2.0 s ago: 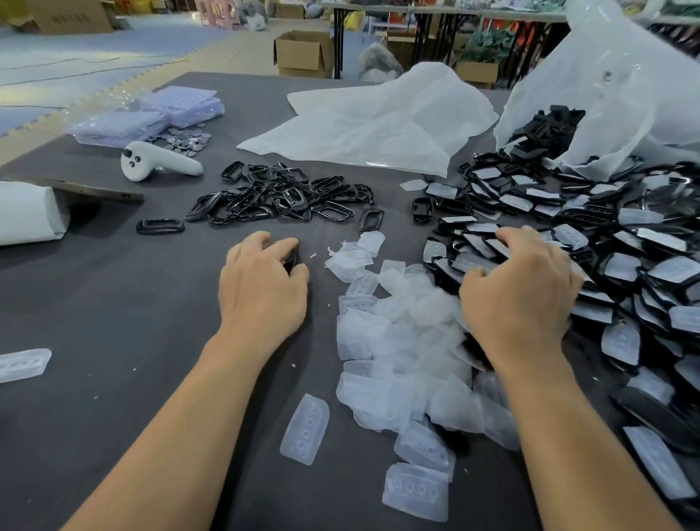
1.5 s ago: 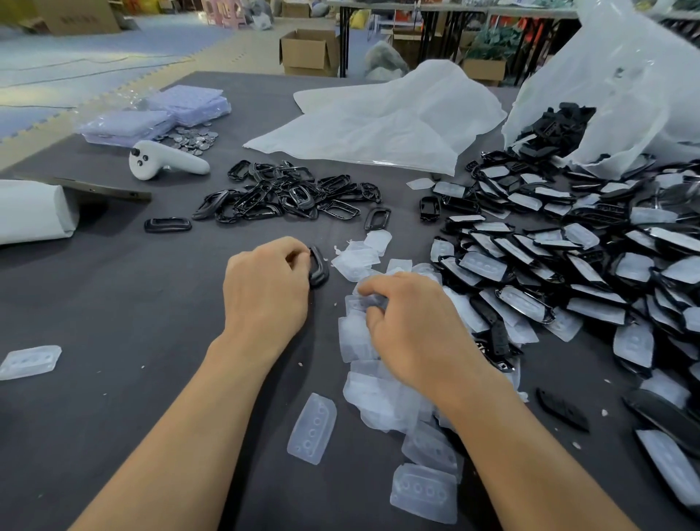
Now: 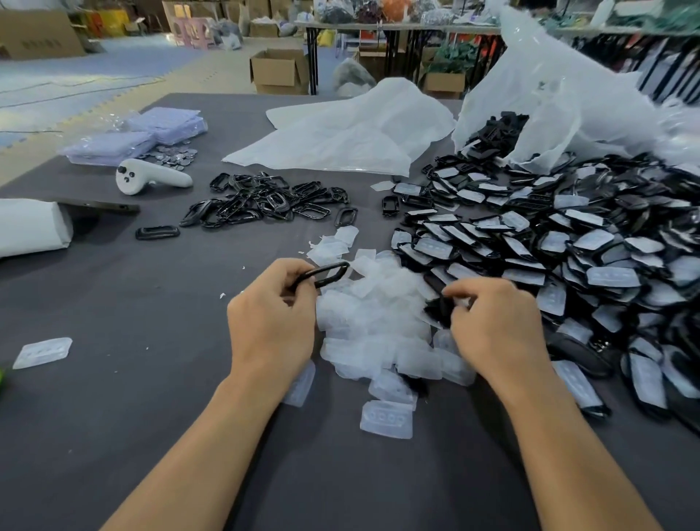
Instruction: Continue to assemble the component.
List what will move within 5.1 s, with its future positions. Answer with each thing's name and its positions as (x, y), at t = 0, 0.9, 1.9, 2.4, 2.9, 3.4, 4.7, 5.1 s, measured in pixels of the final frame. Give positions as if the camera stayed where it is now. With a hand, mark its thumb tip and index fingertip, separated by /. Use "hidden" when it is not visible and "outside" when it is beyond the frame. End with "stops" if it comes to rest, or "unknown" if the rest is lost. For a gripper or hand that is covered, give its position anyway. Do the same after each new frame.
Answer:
glossy black key fob frame: (322, 275) (332, 233) (353, 231) (339, 233) (350, 242) (314, 250) (320, 251) (326, 255)
black button insert: (442, 310) (348, 241) (348, 241) (344, 238) (352, 245) (314, 252) (320, 252) (327, 257)
translucent silicone button pad: hidden hidden hidden hidden hidden (363, 259) (363, 244) (355, 243)
left hand: (309, 279)/(324, 273) (322, 247)/(331, 236) (352, 259)/(350, 237) (341, 256)/(336, 238) (341, 250)/(350, 233) (312, 259)/(313, 237) (321, 256)/(324, 232) (326, 262)/(344, 229)
right hand: (465, 306)/(440, 287) (355, 240)/(346, 245) (361, 228)/(363, 242) (347, 233)/(353, 244) (362, 240)/(356, 243) (378, 253)/(361, 248) (373, 240)/(370, 242) (361, 252)/(363, 247)

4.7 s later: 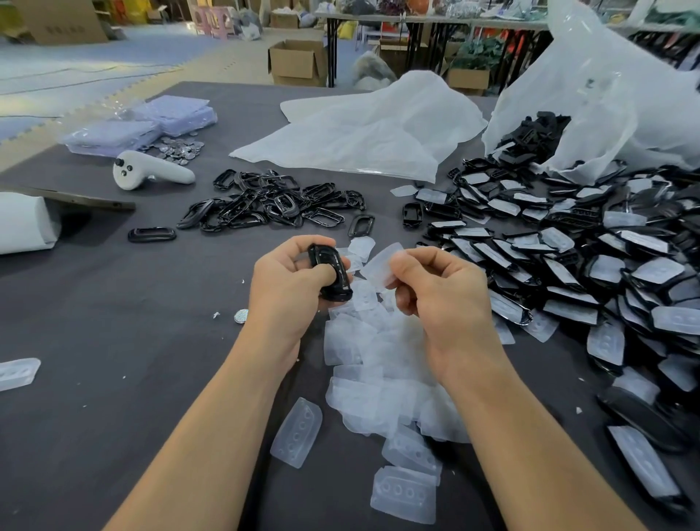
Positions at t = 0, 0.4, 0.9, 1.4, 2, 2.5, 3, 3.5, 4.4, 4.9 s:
glossy black key fob frame: (329, 273) (337, 282) (335, 297) (354, 282) (375, 290) (370, 292) (364, 291) (359, 280) (364, 285) (369, 281)
black button insert: (329, 272) (337, 281) (336, 295) hidden hidden hidden hidden hidden hidden hidden
translucent silicone button pad: (381, 266) (371, 265) (366, 299) (358, 281) (371, 284) (367, 291) (362, 284) (356, 274) (363, 284) (367, 281)
left hand: (330, 276)/(335, 248) (336, 288)/(359, 247) (335, 302)/(367, 279) (362, 280)/(370, 260) (367, 314)/(400, 275) (360, 308)/(389, 284) (366, 309)/(385, 275) (356, 284)/(375, 262) (347, 275)/(360, 269) (345, 284)/(356, 270)
right hand: (393, 262)/(390, 264) (378, 275)/(381, 271) (353, 291)/(337, 287) (372, 274)/(374, 274) (376, 266)/(381, 274) (375, 273)/(378, 279) (365, 265)/(386, 281) (366, 271)/(368, 282) (377, 270)/(369, 274) (386, 278)/(373, 267)

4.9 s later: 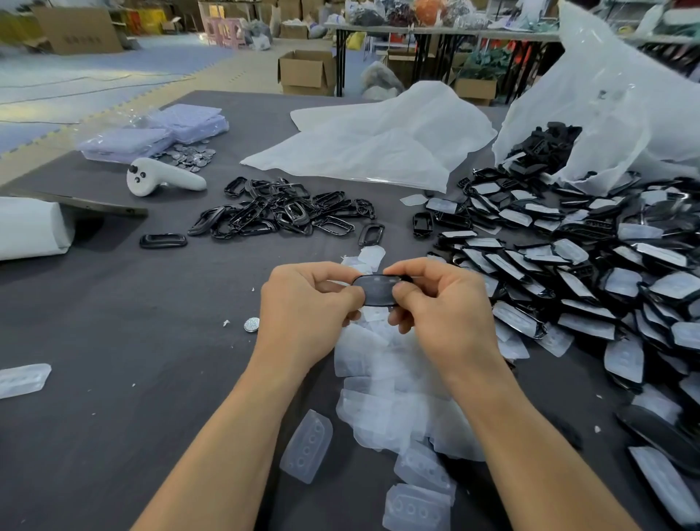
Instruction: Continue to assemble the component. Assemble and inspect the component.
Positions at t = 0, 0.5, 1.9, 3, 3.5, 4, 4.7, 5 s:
glossy black key fob frame: (380, 290) (377, 297) (555, 322) stops
translucent silicone button pad: (377, 290) (374, 297) (555, 320) stops
glossy black key fob frame: (372, 235) (372, 235) (366, 235) (359, 270) (322, 246) (341, 238) (335, 251) (332, 261)
left hand: (355, 293)/(367, 279) (359, 287)/(371, 275) (344, 309)/(354, 272) (354, 273)/(381, 266) (322, 241)/(329, 243) (335, 235)/(340, 235) (335, 246)/(341, 245) (332, 255)/(341, 248)
right hand: (397, 288)/(385, 277) (388, 297)/(382, 286) (382, 252)/(370, 234) (377, 268)/(367, 270) (441, 247)/(422, 237) (486, 215)/(472, 207) (489, 229)/(471, 231) (494, 232)/(482, 231)

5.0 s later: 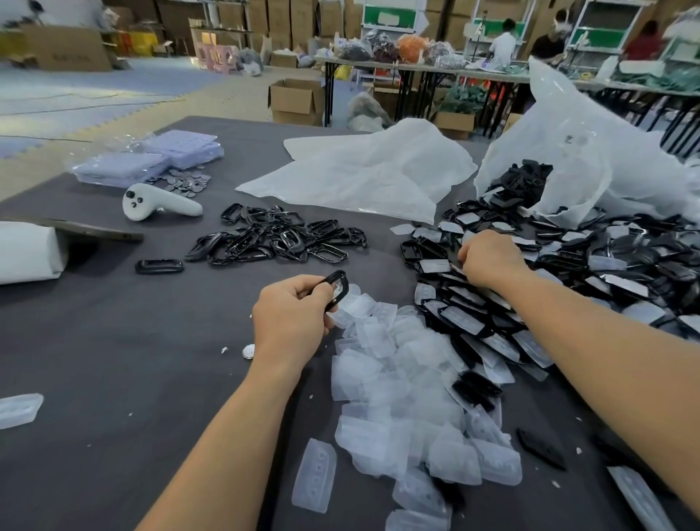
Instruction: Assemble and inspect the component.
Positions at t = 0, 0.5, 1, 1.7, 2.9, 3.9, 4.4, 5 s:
glossy black key fob frame: (331, 290) (324, 287) (341, 299) (355, 304) (359, 311) (354, 311) (364, 304) (352, 304)
black button insert: hidden hidden (354, 304) (366, 300) (362, 316) (358, 313) (366, 305) (355, 303)
left hand: (329, 283)/(339, 277) (322, 280)/(335, 283) (332, 308)/(358, 290) (339, 328)/(366, 298) (345, 331)/(360, 305) (348, 326)/(359, 302) (359, 308)/(367, 295) (351, 308)/(367, 298)
right hand: (479, 261)/(467, 260) (456, 245)/(455, 243) (360, 306)/(358, 296) (377, 296)/(375, 290) (379, 307)/(374, 316) (373, 306)/(375, 317) (371, 304)/(369, 302) (380, 297)/(373, 286)

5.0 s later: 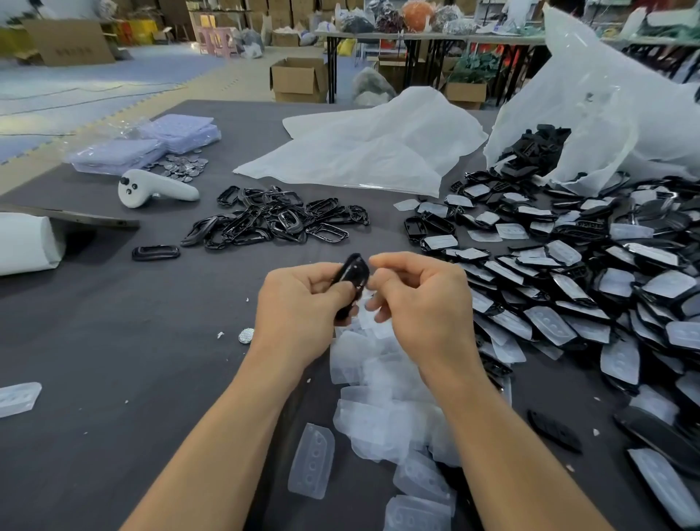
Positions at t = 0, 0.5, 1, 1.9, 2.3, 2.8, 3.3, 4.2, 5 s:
glossy black key fob frame: (349, 285) (299, 275) (310, 280) (323, 287) (322, 287) (342, 294) (340, 302) (344, 291) (372, 294)
black button insert: (351, 284) (299, 274) (311, 279) (323, 286) (323, 286) (344, 292) (342, 298) (342, 284) hidden
translucent silicone button pad: hidden hidden (377, 279) (359, 285) (359, 271) (365, 269) (357, 291) (362, 291) (369, 290)
left hand: (348, 289)/(364, 277) (301, 285)/(301, 257) (312, 292)/(315, 260) (322, 297)/(331, 268) (319, 297)/(330, 267) (343, 307)/(371, 278) (342, 317)/(369, 286) (360, 293)/(364, 269) (366, 320)/(388, 271)
right hand: (378, 276)/(369, 265) (361, 317)/(362, 296) (387, 277)/(372, 274) (363, 286)/(360, 276) (381, 276)/(363, 268) (370, 264)/(365, 285) (355, 292)/(350, 278) (362, 277)/(359, 283) (362, 277)/(381, 278)

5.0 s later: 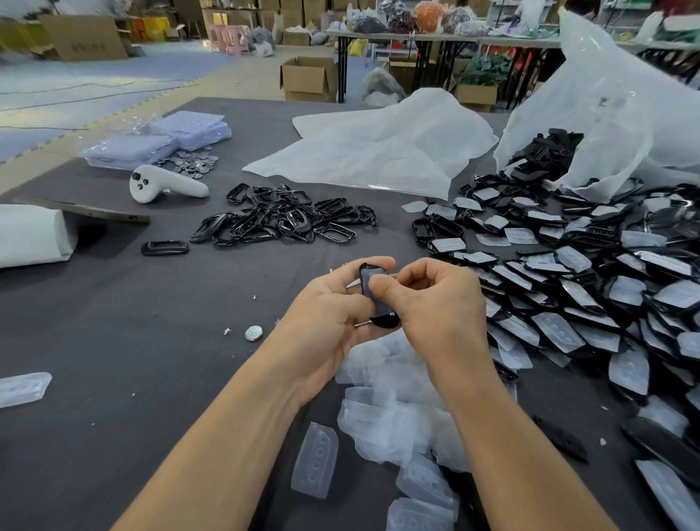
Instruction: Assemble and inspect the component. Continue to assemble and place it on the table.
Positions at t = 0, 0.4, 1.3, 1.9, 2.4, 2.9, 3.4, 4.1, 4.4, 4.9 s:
glossy black key fob frame: (378, 296) (371, 281) (367, 289) (376, 286) (378, 289) (371, 291) (467, 258) hidden hidden hidden
translucent silicone button pad: (376, 291) (370, 275) (365, 287) (374, 286) (373, 289) (367, 291) (464, 257) hidden hidden hidden
left hand: (372, 321)/(395, 273) (364, 305)/(388, 255) (342, 260)/(365, 269) (359, 286)/(366, 273) (356, 292)/(361, 278) (351, 291)/(361, 281) (345, 275)/(355, 285) (338, 273)/(357, 264) (310, 242)/(306, 205) (303, 218)/(315, 207)
right hand: (370, 278)/(388, 279) (367, 272)/(377, 288) (372, 290)/(368, 283) (386, 282)/(382, 267) (383, 282)/(375, 272) (378, 300)/(365, 278) (464, 275)/(480, 234) (367, 310)/(357, 281) (368, 311)/(353, 293) (367, 316)/(355, 292)

